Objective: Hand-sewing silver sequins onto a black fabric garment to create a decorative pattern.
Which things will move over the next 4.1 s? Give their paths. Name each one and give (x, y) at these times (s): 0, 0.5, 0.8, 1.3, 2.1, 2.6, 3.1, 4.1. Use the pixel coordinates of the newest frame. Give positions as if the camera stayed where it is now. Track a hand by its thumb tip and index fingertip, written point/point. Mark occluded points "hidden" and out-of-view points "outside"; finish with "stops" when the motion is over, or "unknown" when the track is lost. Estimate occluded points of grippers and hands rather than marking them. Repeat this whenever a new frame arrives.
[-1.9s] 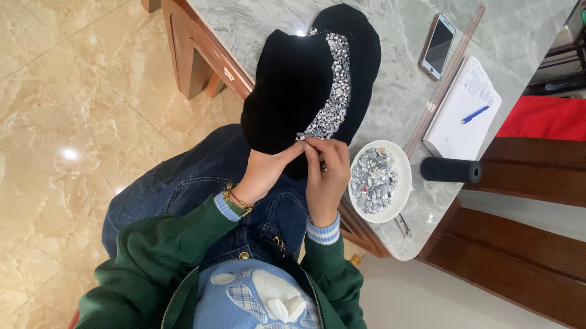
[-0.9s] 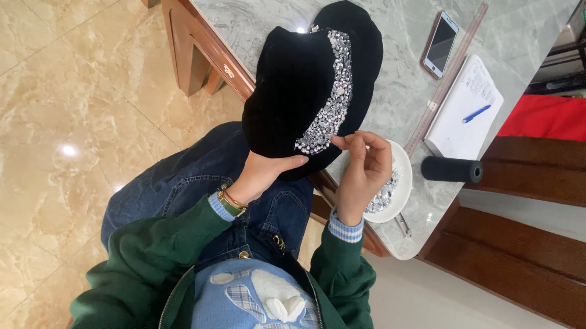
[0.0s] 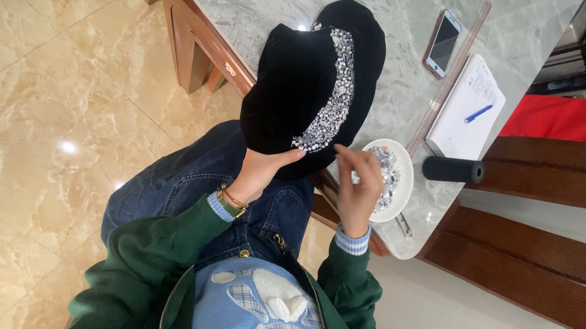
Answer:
left hand: (308, 154)/(282, 126) (307, 153)/(281, 126) (308, 153)/(283, 126) (301, 152)/(285, 130) (307, 150)/(286, 124) (299, 145)/(281, 123) (272, 185)/(256, 163) (291, 84)/(294, 100)
right hand: (341, 155)/(338, 145) (320, 159)/(318, 158) (316, 159)/(316, 156) (304, 154)/(312, 145) (275, 173)/(270, 171) (295, 155)/(287, 157) (319, 139)/(311, 144) (321, 109)/(329, 97)

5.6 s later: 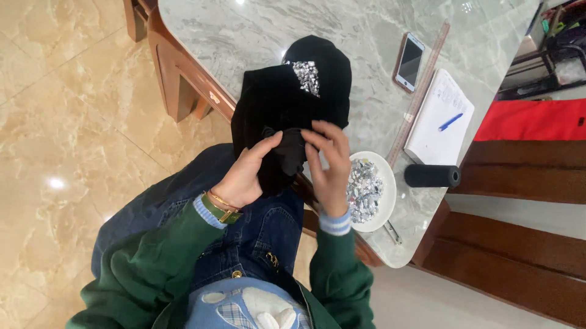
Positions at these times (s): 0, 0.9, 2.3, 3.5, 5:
black sequined garment: (289, 110) (288, 109) (294, 140) (296, 137) (319, 166)
left hand: (288, 125)/(273, 132) (285, 152)/(269, 133) (281, 223)/(280, 194) (275, 232)/(275, 200) (311, 191)/(307, 183)
right hand: (308, 141)/(305, 124) (349, 200)/(344, 201) (302, 179)/(295, 181) (294, 157)/(289, 160) (531, 153)/(528, 147)

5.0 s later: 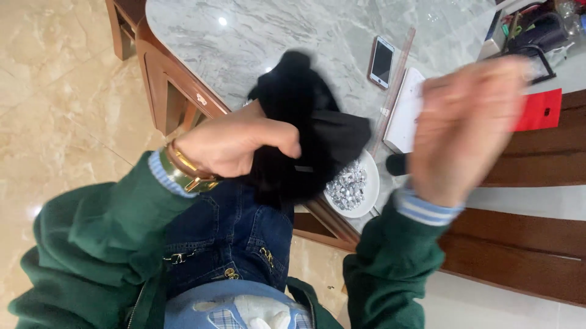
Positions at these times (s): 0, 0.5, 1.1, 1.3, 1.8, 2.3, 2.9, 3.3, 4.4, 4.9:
black sequined garment: (302, 128) (240, 228) (236, 221) (232, 222) (229, 222) stops
left hand: (296, 151)/(292, 144) (266, 173)/(275, 178) (283, 244)/(271, 213) (275, 243)/(261, 209) (274, 243)/(258, 213) (273, 237)/(255, 209) (274, 241)/(254, 209) (275, 242)/(252, 208) (271, 240)/(256, 206) (269, 238)/(247, 204)
right hand: (474, 97)/(470, 92) (381, 206)/(373, 206) (344, 251)/(344, 250) (338, 253)/(339, 251) (314, 239)/(316, 240) (278, 248)/(276, 243) (279, 247)/(275, 242) (279, 246)/(276, 241) (270, 244)/(266, 237) (268, 265)/(266, 269)

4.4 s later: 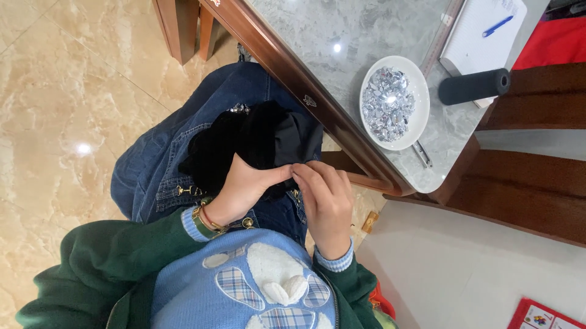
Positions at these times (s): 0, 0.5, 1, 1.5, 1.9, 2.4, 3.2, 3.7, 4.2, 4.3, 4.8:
left hand: (300, 167)/(282, 131) (299, 165)/(272, 128) (297, 162)/(272, 127) (290, 162)/(287, 146) (295, 167)/(288, 145) (293, 168)/(269, 128) (297, 169)/(274, 133) (299, 168)/(276, 132) (299, 169)/(280, 136) stops
right hand: (299, 172)/(295, 164) (297, 195)/(294, 198) (305, 189)/(308, 185) (297, 179)/(308, 161) (303, 172)/(310, 157) (358, 175)/(354, 177) (300, 172)/(300, 166) (300, 171)/(301, 166) (299, 171)/(299, 165) (298, 171)/(299, 165) (299, 171)/(302, 162)

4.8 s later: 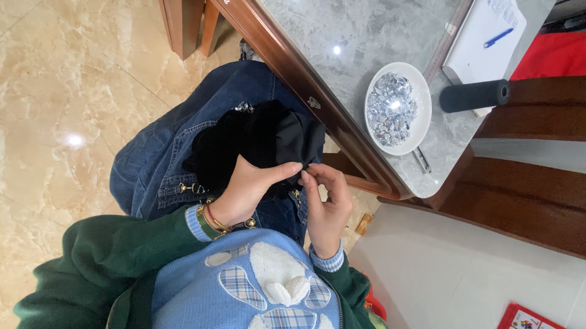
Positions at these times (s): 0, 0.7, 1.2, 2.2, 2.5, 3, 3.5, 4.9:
right hand: (305, 172)/(309, 164) (320, 186)/(324, 178) (303, 178)/(323, 168) (299, 185)/(305, 180) (296, 186)/(300, 179) (303, 178)/(317, 172) (303, 176)/(320, 169) (351, 170)/(346, 167)

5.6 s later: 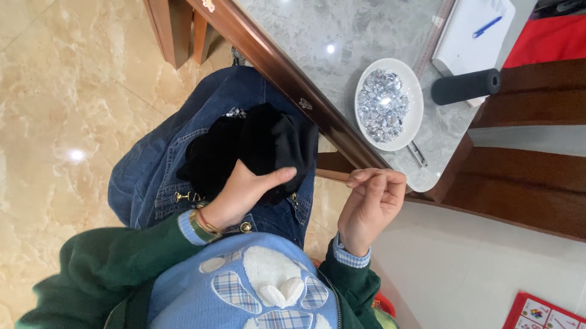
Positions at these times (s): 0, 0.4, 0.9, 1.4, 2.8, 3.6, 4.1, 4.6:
black sequined garment: (247, 148) (250, 139) (250, 139) (250, 139) (250, 139) (255, 125) outside outside
metal thread snips: (418, 154) (418, 154) (418, 154) (438, 145) hidden (447, 139) stops
left hand: (290, 170)/(273, 157) (324, 180)/(325, 167) (310, 168)/(310, 171) (303, 146)/(308, 152) (297, 136)/(297, 144) (236, 97)/(242, 106) (243, 104)/(242, 113) (356, 104)/(353, 108)
right hand: (384, 176)/(383, 178) (362, 181)/(361, 185) (421, 152)/(426, 145) (435, 156)/(424, 154) (436, 151)/(432, 151) (278, 136)/(275, 112) outside (365, 102)/(352, 82)

